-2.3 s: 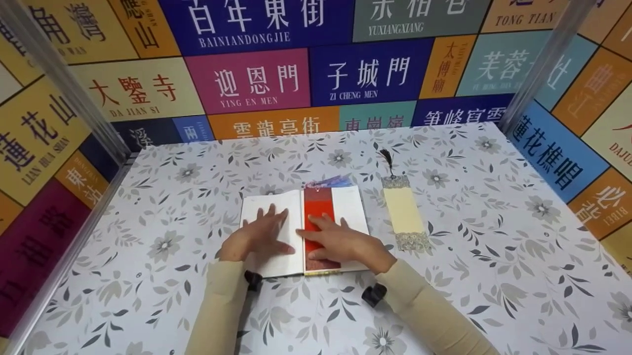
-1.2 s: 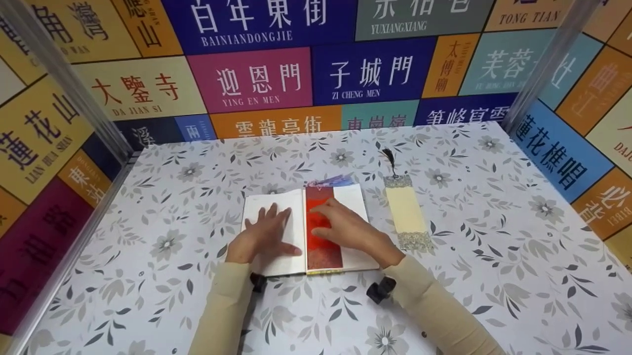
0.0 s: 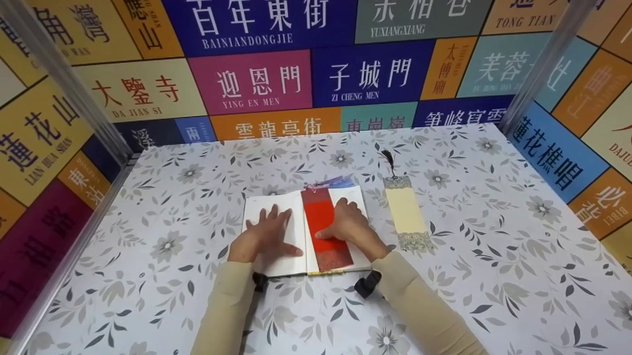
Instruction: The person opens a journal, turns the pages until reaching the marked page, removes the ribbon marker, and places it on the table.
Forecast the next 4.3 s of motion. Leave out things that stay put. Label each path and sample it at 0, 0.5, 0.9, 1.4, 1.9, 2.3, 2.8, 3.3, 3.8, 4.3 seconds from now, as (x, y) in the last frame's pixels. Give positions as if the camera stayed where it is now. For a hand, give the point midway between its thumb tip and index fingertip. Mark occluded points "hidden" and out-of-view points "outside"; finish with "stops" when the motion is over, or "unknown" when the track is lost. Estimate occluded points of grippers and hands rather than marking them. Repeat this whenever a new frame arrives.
red bookmark with pink tassel: (326, 229) (325, 226) (325, 230) (328, 220) (341, 195) (380, 174) (402, 156) (425, 158) (430, 185) (437, 198)
right hand: (334, 216) (336, 214) (335, 220) (339, 198) (355, 178) (396, 162) (421, 147) (443, 152) (450, 178) (452, 188)

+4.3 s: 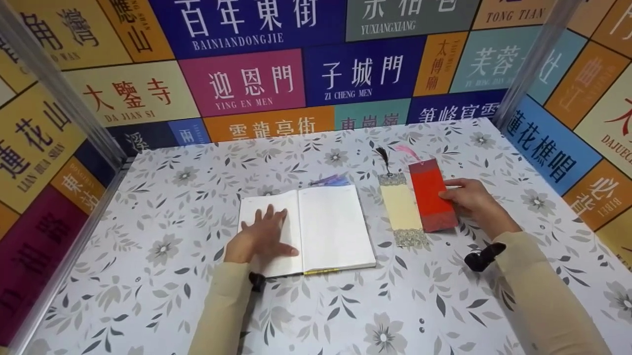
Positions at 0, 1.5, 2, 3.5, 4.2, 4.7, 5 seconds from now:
right hand: (446, 184) (435, 190) (394, 192) (340, 248) (343, 250) (349, 243) (358, 224)

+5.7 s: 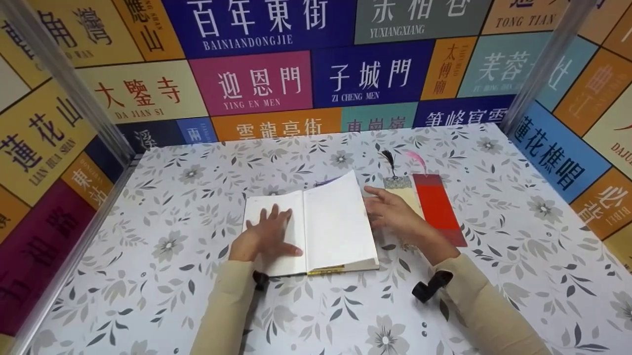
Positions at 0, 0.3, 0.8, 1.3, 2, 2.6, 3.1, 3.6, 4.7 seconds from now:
left hand: (301, 225) (301, 224) (297, 219) (282, 193) (269, 182) (263, 208) (278, 220) (303, 224) unknown
right hand: (371, 191) (367, 200) (363, 207) (351, 193) (305, 226) (312, 236) (312, 237) (320, 224) (337, 209)

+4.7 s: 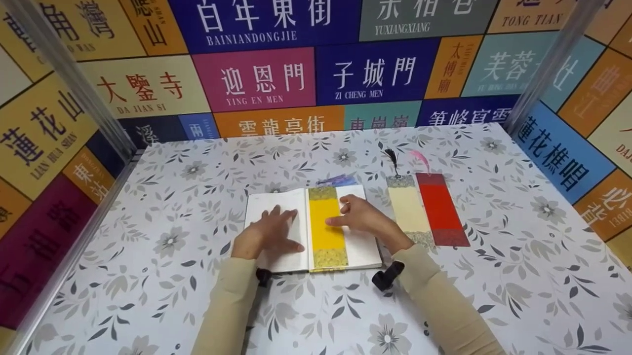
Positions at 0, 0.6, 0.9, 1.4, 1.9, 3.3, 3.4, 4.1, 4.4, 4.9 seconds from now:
yellow bookmark with lavender tassel: (327, 228) (325, 228) (325, 227) (325, 226) (328, 214) (459, 157) (459, 157) (463, 166) (470, 182) (474, 197)
right hand: (340, 207) (336, 213) (335, 216) (335, 214) (342, 199) (479, 147) (480, 147) (482, 159) (490, 175) (492, 189)

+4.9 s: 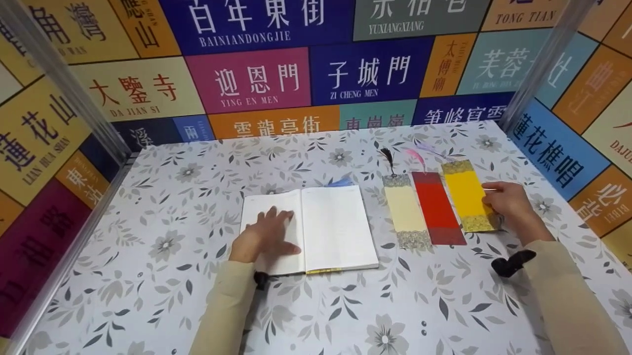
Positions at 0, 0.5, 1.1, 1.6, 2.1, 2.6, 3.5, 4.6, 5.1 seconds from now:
right hand: (488, 187) (489, 198) (487, 199) (456, 185) (413, 187) (374, 204) (342, 243) (358, 237) (367, 197)

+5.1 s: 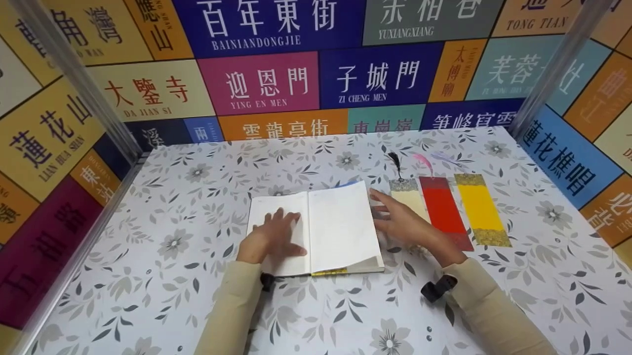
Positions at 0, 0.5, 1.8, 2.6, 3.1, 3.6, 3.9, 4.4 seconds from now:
left hand: (308, 228) (308, 227) (296, 225) (272, 184) (295, 208) (306, 222) stops
right hand: (374, 201) (377, 196) (331, 210) (320, 236) (319, 239) unknown

